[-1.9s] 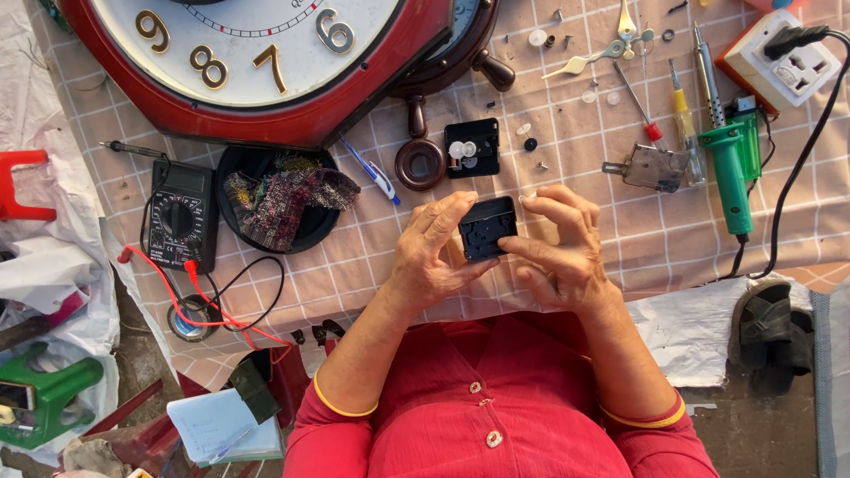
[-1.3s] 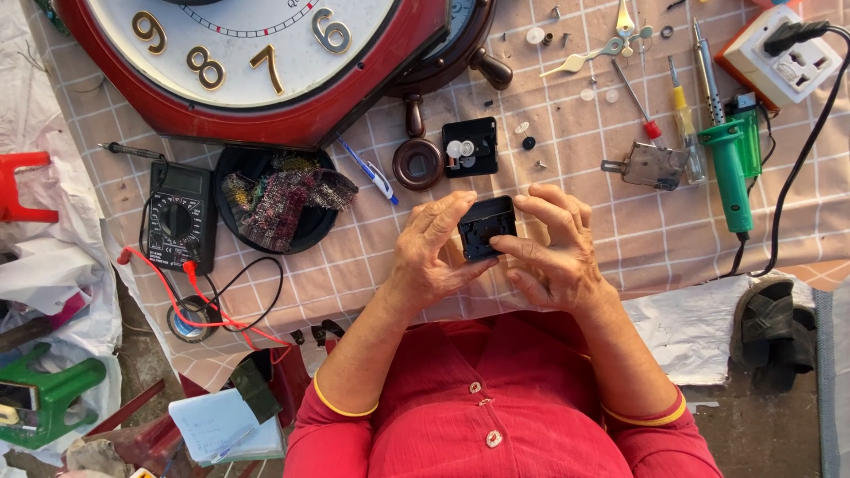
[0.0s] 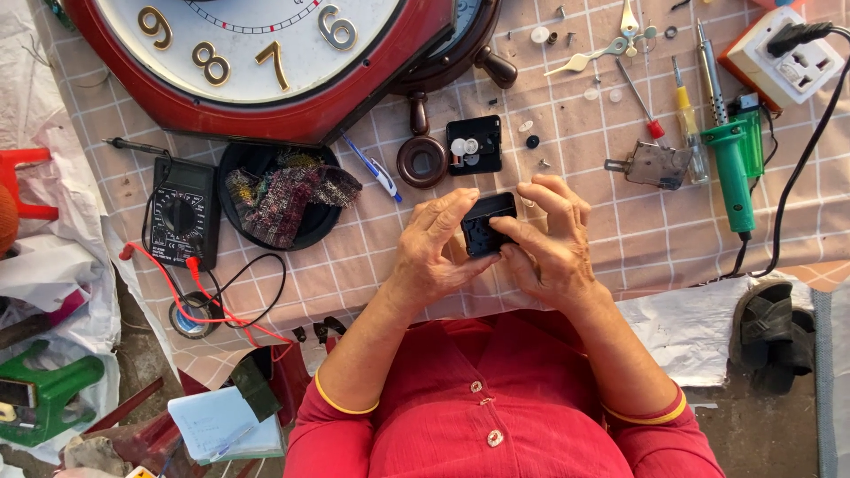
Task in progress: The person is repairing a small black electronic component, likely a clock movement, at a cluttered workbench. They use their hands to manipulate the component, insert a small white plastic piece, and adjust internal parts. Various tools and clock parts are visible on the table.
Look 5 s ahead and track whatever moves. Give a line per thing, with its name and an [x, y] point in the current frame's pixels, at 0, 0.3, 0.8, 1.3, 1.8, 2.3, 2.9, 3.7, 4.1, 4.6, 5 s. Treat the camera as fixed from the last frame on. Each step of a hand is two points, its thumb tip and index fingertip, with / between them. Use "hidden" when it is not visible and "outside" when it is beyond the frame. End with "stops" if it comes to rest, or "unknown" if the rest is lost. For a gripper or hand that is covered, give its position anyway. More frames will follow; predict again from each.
small dark inner movement plate: hidden hidden hidden hidden hidden [491, 237] [523, 241] [513, 233] [509, 230] hidden hidden
right hand: [504, 247]/[494, 224] [489, 245]/[487, 229] [513, 235]/[513, 236] [500, 247]/[500, 226] [501, 228]/[497, 226] [506, 235]/[503, 240] [538, 230]/[532, 229] [507, 213]/[502, 211] [510, 234]/[512, 223] stops

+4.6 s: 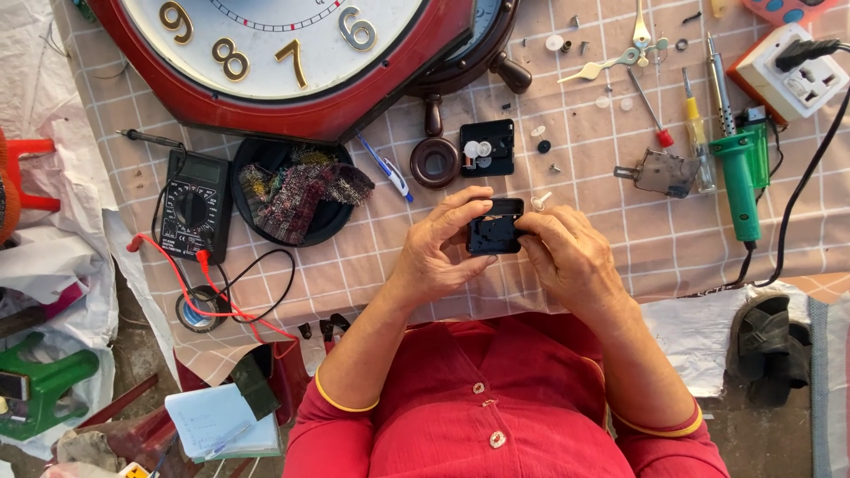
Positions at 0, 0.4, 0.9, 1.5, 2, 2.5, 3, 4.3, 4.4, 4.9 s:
black square clock movement case: [494, 226] [495, 225] [489, 230] [485, 225] [485, 232] [486, 233] [485, 237] [508, 243] [508, 245] [494, 238]
small dark inner movement plate: hidden hidden hidden hidden hidden hidden hidden [562, 243] [542, 244] hidden
left hand: [500, 259]/[491, 205] [500, 258]/[489, 202] [495, 254]/[487, 203] [478, 240]/[474, 200] [480, 239]/[479, 204] [483, 236]/[484, 204] [485, 228]/[485, 205] [483, 250]/[528, 205] [487, 254]/[524, 210] [479, 258]/[516, 203]
right hand: [520, 234]/[515, 222] [522, 238]/[520, 227] [516, 233]/[512, 223] [503, 238]/[503, 238] [506, 238]/[509, 239] [508, 240]/[512, 239] [498, 229]/[493, 210] [551, 249]/[554, 222] [536, 251]/[539, 222] [508, 240]/[505, 224]

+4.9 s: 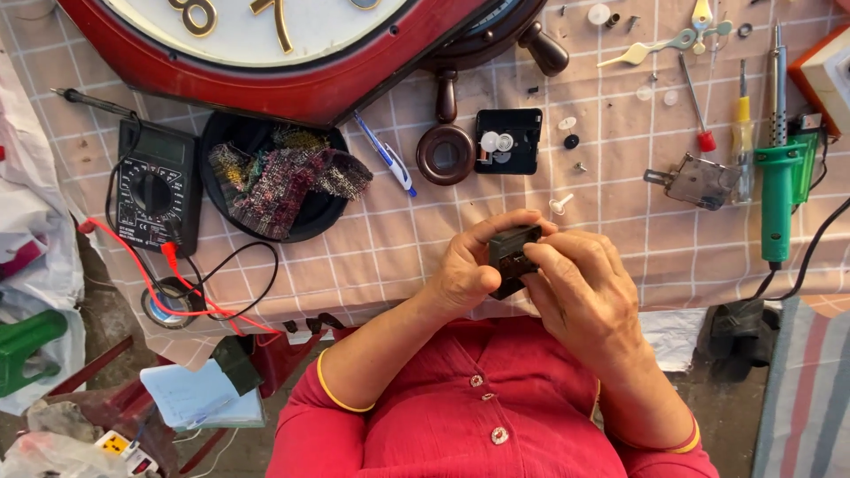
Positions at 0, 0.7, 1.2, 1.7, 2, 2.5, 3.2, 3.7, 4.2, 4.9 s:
black square clock movement case: [513, 259] [507, 262] [508, 264] [508, 264] [508, 264] [508, 264] [511, 260] [515, 253] [548, 282] [542, 277]
left hand: [496, 285]/[537, 213] [492, 293]/[538, 217] [483, 289]/[538, 220] [483, 294]/[542, 224] [480, 295]/[541, 223] [480, 297]/[541, 226] [495, 282]/[535, 214] [508, 262]/[524, 218] [558, 303]/[556, 251] [546, 284]/[541, 240]
right hand: [529, 263]/[528, 247] [519, 270]/[523, 248] [519, 270]/[517, 253] [518, 269]/[518, 255] [520, 271]/[521, 253] [517, 272]/[519, 255] [522, 266]/[518, 254] [521, 273]/[521, 257] [569, 293]/[565, 257] [558, 289]/[560, 251]

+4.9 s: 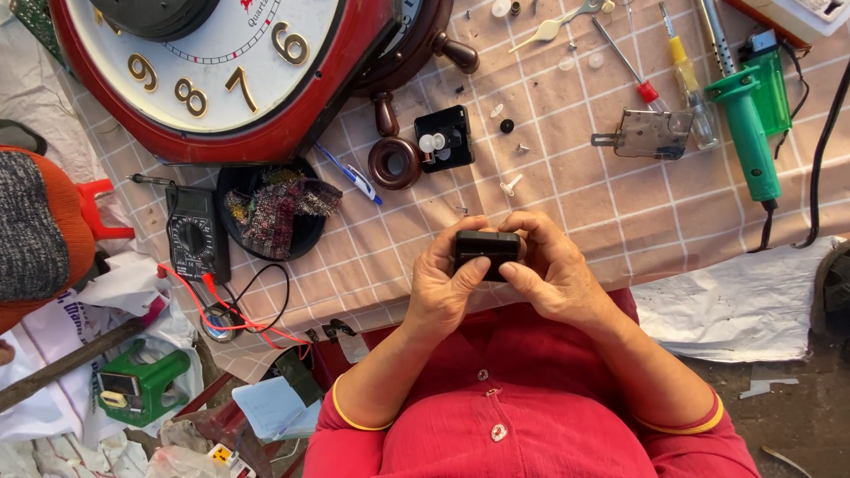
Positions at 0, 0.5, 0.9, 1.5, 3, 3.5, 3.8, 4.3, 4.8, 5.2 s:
black square clock movement case: [486, 254] [482, 249] [475, 243] [457, 255] [462, 260] [466, 254] [465, 255] [457, 259] [455, 263] [444, 289]
left hand: [489, 259]/[482, 220] [468, 245]/[474, 217] [458, 244]/[468, 217] [450, 259]/[451, 227] [443, 262]/[457, 231] [433, 256]/[460, 221] [430, 254]/[458, 219] [433, 260]/[452, 218] [434, 263]/[455, 224] [428, 287]/[449, 254]
right hand: [504, 263]/[500, 227] [497, 260]/[494, 223] [491, 258]/[497, 245] [464, 278]/[476, 267] [479, 256]/[478, 251] [466, 254]/[466, 246] [468, 261]/[470, 252] [463, 268]/[464, 254] [456, 273]/[454, 254] [444, 302]/[440, 286]

